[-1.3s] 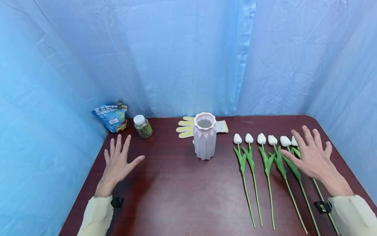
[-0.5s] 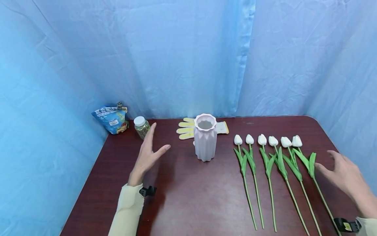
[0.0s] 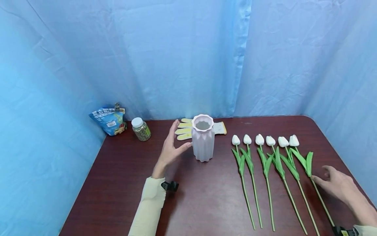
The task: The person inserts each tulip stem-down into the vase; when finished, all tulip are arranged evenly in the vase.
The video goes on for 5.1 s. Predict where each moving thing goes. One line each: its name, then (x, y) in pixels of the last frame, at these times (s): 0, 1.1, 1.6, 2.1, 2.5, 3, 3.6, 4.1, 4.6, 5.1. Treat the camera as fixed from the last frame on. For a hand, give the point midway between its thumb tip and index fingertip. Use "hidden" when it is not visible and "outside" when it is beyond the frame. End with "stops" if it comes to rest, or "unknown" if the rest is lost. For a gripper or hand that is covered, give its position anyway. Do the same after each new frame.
white tulip with green stem: (310, 175) (310, 175) (310, 175) (310, 175) (310, 175) (311, 175) (312, 175) (316, 173) (315, 167) (310, 158)
left hand: (188, 129) (200, 129) (203, 130) stops
right hand: (321, 171) (316, 180) stops

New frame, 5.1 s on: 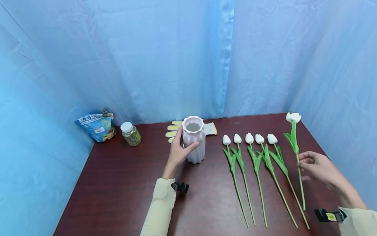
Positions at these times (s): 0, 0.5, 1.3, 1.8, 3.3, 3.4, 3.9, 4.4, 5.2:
white tulip with green stem: (297, 153) (291, 144) (278, 128) (273, 121) (244, 93) (242, 91) (227, 90) (210, 91) (192, 102)
right hand: (298, 160) (290, 150) (275, 134) (269, 126) (238, 98) (235, 97) (221, 98) (206, 99) (195, 111)

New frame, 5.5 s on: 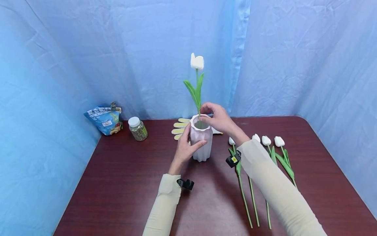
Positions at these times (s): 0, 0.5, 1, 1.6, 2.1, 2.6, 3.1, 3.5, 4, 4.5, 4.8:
white tulip with green stem: (199, 109) (196, 113) (198, 118) (202, 126) stops
right hand: (202, 115) (201, 117) (198, 117) (210, 109) (235, 100) (268, 100) (294, 112) (303, 127) (299, 147) (297, 162) (296, 167)

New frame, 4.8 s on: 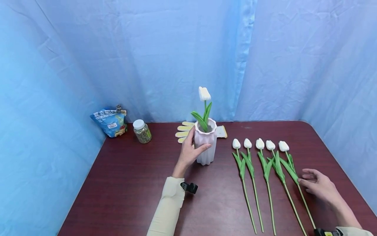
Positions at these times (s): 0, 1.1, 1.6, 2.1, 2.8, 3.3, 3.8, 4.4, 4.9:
white tulip with green stem: (297, 184) (298, 184) (299, 183) (300, 184) (301, 180) (296, 172) (292, 163) (287, 155) (283, 150)
right hand: (301, 172) (299, 187) (305, 187) (301, 186) (302, 183) unknown

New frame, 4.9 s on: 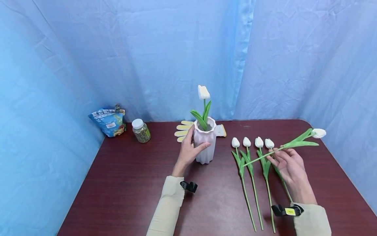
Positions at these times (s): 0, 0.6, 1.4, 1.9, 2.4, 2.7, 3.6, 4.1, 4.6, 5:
white tulip with green stem: (282, 148) (279, 141) (275, 118) (263, 104) (247, 100) (236, 104) (209, 127) stops
right hand: (280, 150) (276, 142) (272, 119) (259, 106) (243, 103) (234, 107) (223, 118) (235, 118) (256, 117) (276, 122)

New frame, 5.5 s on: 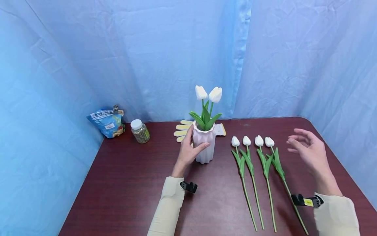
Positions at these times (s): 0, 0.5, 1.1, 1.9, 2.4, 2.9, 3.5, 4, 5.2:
white tulip with green stem: (283, 178) (283, 178) (283, 178) (283, 178) (284, 180) (286, 180) (289, 176) (286, 172) (278, 158)
right hand: (293, 135) (294, 148) (291, 161) (285, 176) (286, 181) (286, 179) (288, 176) (286, 171) (277, 157)

